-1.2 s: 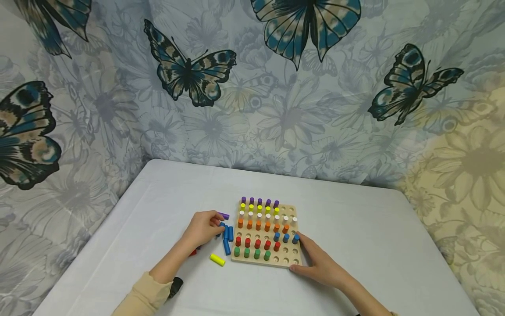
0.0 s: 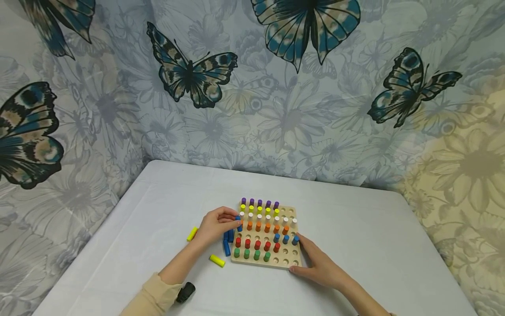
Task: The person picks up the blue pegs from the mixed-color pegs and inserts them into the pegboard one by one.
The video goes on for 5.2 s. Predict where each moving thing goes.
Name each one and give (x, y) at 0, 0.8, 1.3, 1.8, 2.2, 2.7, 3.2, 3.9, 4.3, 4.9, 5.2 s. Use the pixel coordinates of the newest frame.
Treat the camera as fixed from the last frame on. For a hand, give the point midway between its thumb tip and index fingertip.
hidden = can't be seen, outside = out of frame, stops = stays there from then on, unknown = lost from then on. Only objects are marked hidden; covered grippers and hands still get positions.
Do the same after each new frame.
blue peg: (238, 224) (255, 225) (263, 230) (266, 233) stops
left hand: (246, 220) (263, 221) (271, 227) (275, 233) (276, 236) (276, 236) (275, 233) (267, 223) (255, 221) (244, 222) (237, 224)

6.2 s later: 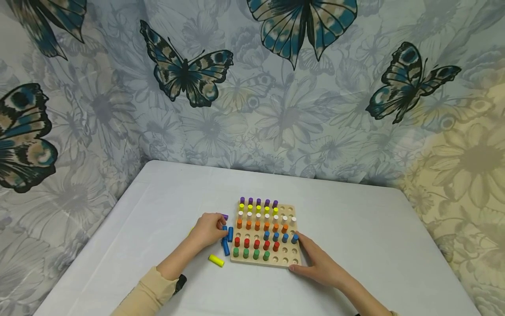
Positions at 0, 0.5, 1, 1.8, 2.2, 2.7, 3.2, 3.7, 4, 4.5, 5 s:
blue peg: (224, 231) (223, 231) (223, 230) (223, 229) (223, 226) (228, 224) (234, 222) (242, 223) (245, 224) (252, 227) (255, 231)
left hand: (233, 231) (232, 232) (231, 232) (231, 230) (232, 225) (236, 223) (241, 220) (249, 221) (252, 222) (259, 226) (263, 232)

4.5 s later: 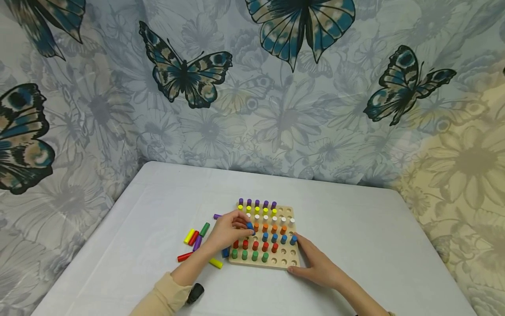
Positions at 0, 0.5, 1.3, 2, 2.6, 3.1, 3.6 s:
left hand: (258, 228) (262, 233) (263, 236) (262, 234) (259, 229) (248, 224) (237, 227)

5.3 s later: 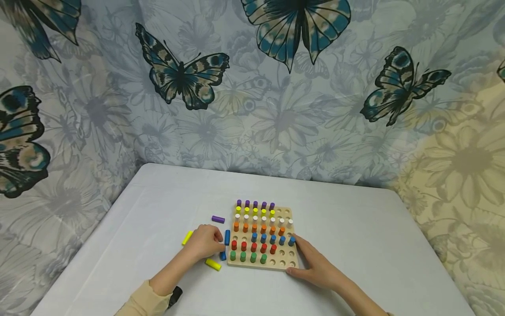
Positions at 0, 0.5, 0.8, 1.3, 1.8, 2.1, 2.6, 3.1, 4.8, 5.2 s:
blue peg: (223, 254) (217, 253) (215, 253) (216, 251) (222, 242) (224, 239) (232, 233) (242, 231) (244, 235) (245, 236)
left hand: (230, 246) (228, 247) (227, 248) (228, 247) (233, 239) (235, 234) (243, 228) (253, 228) (254, 235) (253, 233)

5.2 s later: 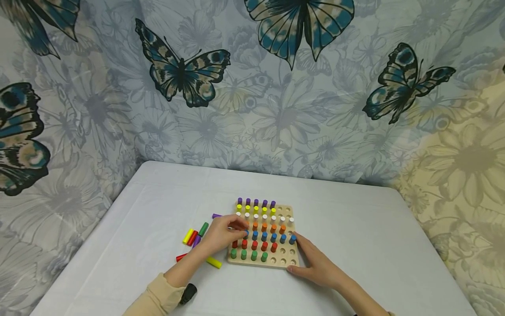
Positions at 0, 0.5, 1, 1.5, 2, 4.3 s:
left hand: (254, 231) (251, 226) (243, 221) (234, 220) (233, 228) (239, 226)

